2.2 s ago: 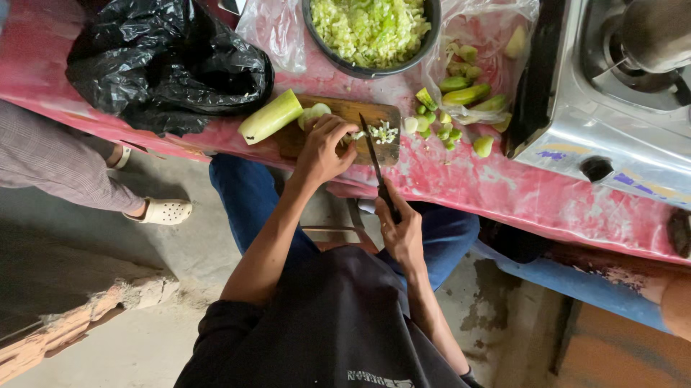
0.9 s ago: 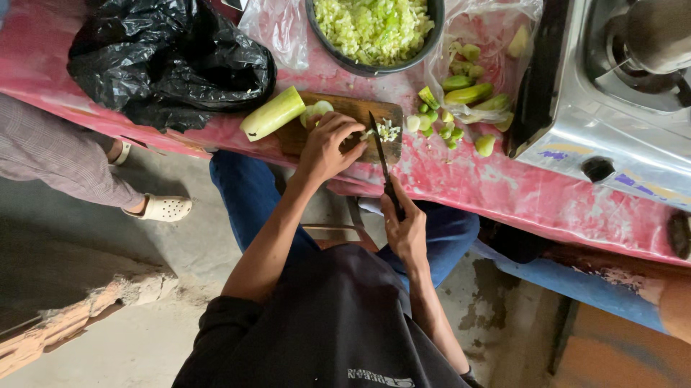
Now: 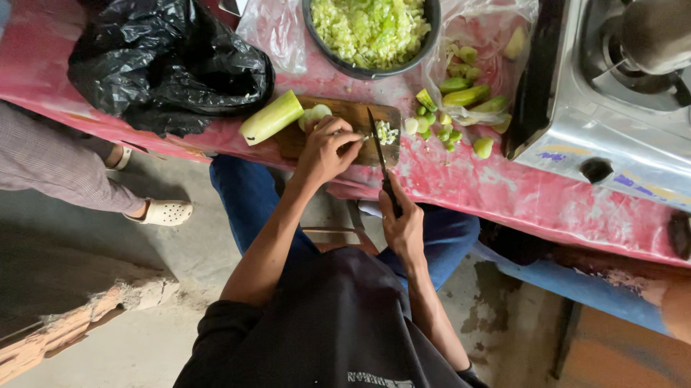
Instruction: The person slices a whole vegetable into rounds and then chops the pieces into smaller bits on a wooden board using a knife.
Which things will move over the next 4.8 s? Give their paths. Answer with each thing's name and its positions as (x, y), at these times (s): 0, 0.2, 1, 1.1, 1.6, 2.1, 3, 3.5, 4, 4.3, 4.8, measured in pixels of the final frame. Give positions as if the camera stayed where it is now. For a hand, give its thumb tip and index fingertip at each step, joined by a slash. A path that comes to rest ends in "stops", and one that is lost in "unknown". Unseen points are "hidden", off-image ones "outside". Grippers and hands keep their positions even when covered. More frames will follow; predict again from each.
thin pale cucumber strips: (362, 138) (358, 138) (360, 136) (360, 136) (358, 135) hidden hidden (343, 140) (348, 143) (362, 135) (364, 133)
left hand: (359, 143)/(359, 139) (358, 142)/(358, 140) (356, 145)/(358, 139) (357, 146)/(358, 137) (355, 143)/(355, 139) (357, 142)/(355, 138) (356, 143)/(355, 140) (352, 141)/(357, 125) (344, 146)/(347, 144) (359, 139)/(358, 137) (359, 140)/(357, 133)

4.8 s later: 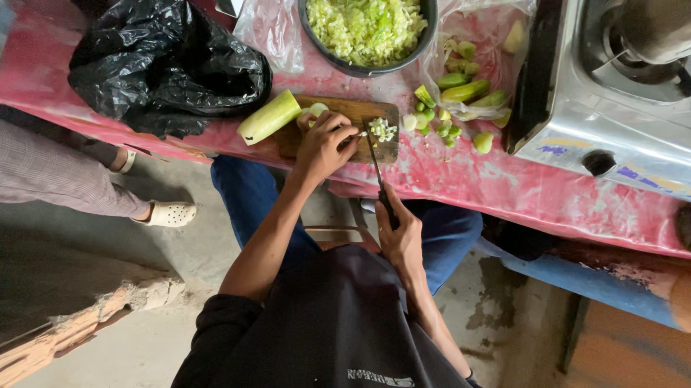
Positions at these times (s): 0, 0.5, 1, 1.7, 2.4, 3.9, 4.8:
black-handled kitchen knife: (377, 168) (381, 160) (375, 158) (378, 159) (377, 161) (380, 163) (385, 153)
thin pale cucumber strips: (362, 134) (361, 136) (362, 135) (363, 136) (361, 137) (359, 142) (349, 142)
right hand: (378, 206)/(388, 184) (378, 192)/(389, 169) (373, 186)/(383, 164) (376, 190)/(386, 169) (378, 194)/(388, 173) (382, 196)/(391, 177) (384, 185)/(394, 165)

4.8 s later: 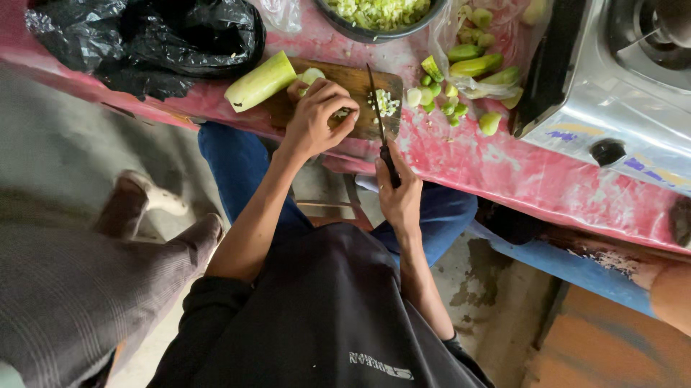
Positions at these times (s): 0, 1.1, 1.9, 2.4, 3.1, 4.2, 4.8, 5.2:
thin pale cucumber strips: (343, 112) (347, 112) (364, 104) (362, 107) (361, 108) (353, 103) (359, 106) (358, 108)
left hand: (352, 115)/(351, 112) (344, 114)/(336, 115) (358, 111)/(356, 106) (358, 111)/(356, 107) (354, 118)/(355, 107) (347, 114)/(348, 104) (358, 111)/(353, 107) (357, 112)/(354, 108)

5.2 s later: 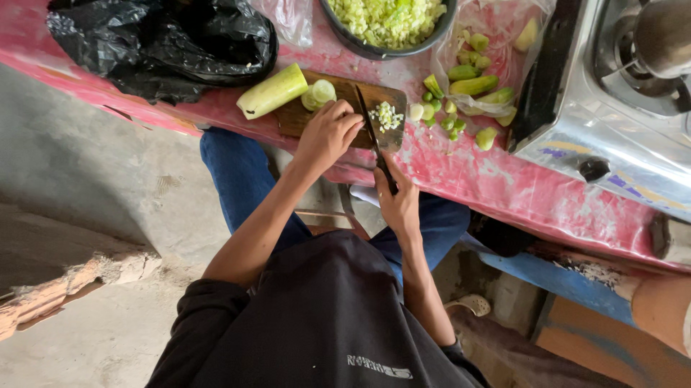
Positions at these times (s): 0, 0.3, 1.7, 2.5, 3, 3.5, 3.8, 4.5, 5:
black-handled kitchen knife: (374, 139) (381, 140) (382, 155) (380, 149) (378, 150) (376, 146) (384, 149) (375, 146) (373, 146)
right hand: (377, 171)/(384, 150) (384, 171)/(391, 153) (384, 187)/(392, 168) (382, 181)/(392, 163) (381, 181)/(391, 164) (379, 178)/(386, 157) (383, 179)/(394, 158) (375, 178)/(385, 157) (372, 179)/(383, 158)

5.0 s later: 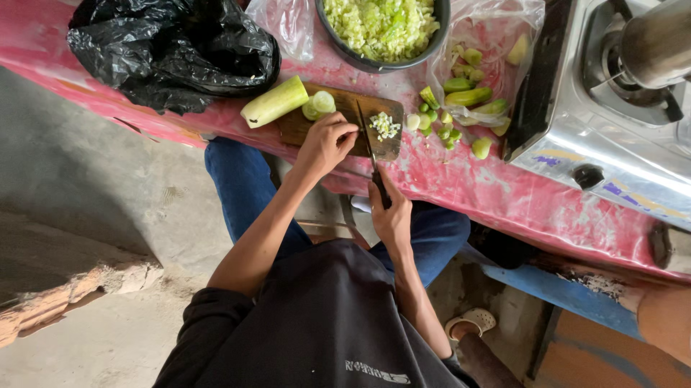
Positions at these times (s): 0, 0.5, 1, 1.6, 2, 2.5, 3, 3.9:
round cucumber slice: hidden hidden hidden hidden (321, 101) (321, 101) (319, 105) (350, 133)
left hand: (354, 135)/(354, 130) (354, 135)/(353, 130) (352, 134)/(352, 128) (352, 134)/(350, 129) (351, 135)/(350, 130) (340, 124)/(344, 110) (323, 123)/(332, 101) (348, 146)/(347, 126)

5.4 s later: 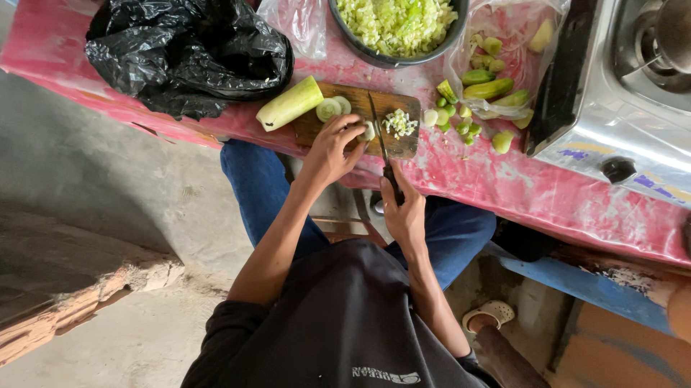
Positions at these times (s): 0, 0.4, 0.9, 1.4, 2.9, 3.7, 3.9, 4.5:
right hand: (383, 181)/(393, 161) (382, 189)/(392, 166) (379, 186)/(387, 163) (382, 180)/(392, 158) (377, 182)/(386, 160) (380, 175)/(389, 156) (378, 179)/(387, 160) (372, 175)/(379, 153)

